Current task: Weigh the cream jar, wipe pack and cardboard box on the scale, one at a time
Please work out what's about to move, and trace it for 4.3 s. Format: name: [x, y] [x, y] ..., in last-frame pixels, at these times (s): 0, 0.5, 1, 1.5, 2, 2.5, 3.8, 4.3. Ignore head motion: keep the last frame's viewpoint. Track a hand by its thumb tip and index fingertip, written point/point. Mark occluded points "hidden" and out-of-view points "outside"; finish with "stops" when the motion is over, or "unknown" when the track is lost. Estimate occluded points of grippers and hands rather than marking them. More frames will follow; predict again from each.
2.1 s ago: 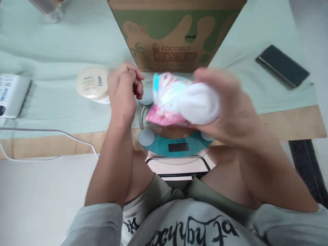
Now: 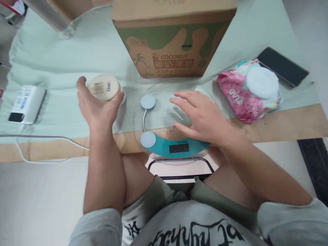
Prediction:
Dove cream jar: [106, 91] [177, 109] [180, 109] [180, 109] [158, 96] [92, 93] stops
pink wipe pack with white lid: [250, 90] [250, 90] [250, 90] [250, 90] [250, 90] [246, 90] [175, 119] [179, 119]
left hand: [125, 93]/[86, 77] [187, 133]/[166, 80] [123, 76]/[128, 88] [135, 83]/[134, 76] [167, 118]/[141, 71] [114, 93]/[58, 78] [167, 103]/[173, 104] [112, 73]/[110, 80]
right hand: [176, 121]/[171, 99] [180, 127]/[185, 90] unknown

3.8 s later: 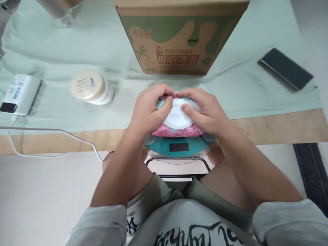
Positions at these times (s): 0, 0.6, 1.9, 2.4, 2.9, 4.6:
pink wipe pack with white lid: [177, 116] [182, 116] [229, 75] stops
brown and green cardboard box: [180, 36] [180, 36] [181, 22] [192, 60] [204, 86] [184, 18]
left hand: [170, 100]/[176, 101] [114, 64]/[111, 72] unknown
right hand: [182, 106]/[173, 97] [195, 120]/[181, 92] [208, 43]/outside unknown

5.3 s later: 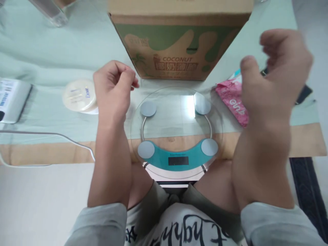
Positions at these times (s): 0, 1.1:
pink wipe pack with white lid: [235, 98] [180, 129]
left hand: [132, 74]/[134, 75] [177, 110]/[178, 107]
right hand: [239, 67]/[253, 40] [187, 112]/[175, 102]

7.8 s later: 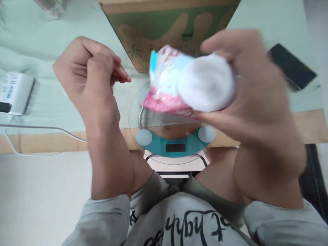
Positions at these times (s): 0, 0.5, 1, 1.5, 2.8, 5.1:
pink wipe pack with white lid: [184, 83] [168, 113] [169, 114] hidden [261, 85] [193, 84]
left hand: [110, 64]/[119, 67] [167, 86]/[168, 90] unknown
right hand: [193, 105]/[190, 58] [176, 93]/[168, 91] [173, 119]/[158, 91] unknown

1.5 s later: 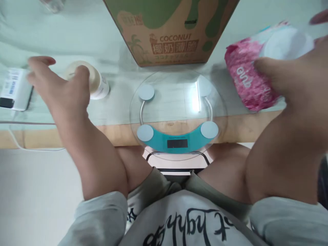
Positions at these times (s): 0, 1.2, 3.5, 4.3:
pink wipe pack with white lid: hidden [273, 70] [196, 71] [176, 111]
left hand: [84, 78]/[49, 64] [190, 126]/[179, 60] [182, 66]/[171, 48] [171, 85]/[176, 89]

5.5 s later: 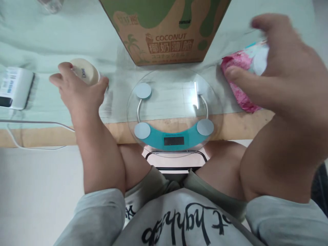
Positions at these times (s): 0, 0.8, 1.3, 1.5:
Dove cream jar: [86, 74] [182, 105] stops
left hand: [102, 93]/[72, 68] [191, 132]/[192, 84] [172, 109]/[173, 69] [194, 126]/[189, 81]
right hand: [219, 81]/[237, 36] [199, 86]/[204, 52] [194, 88]/[194, 66] [192, 85]/[195, 63]

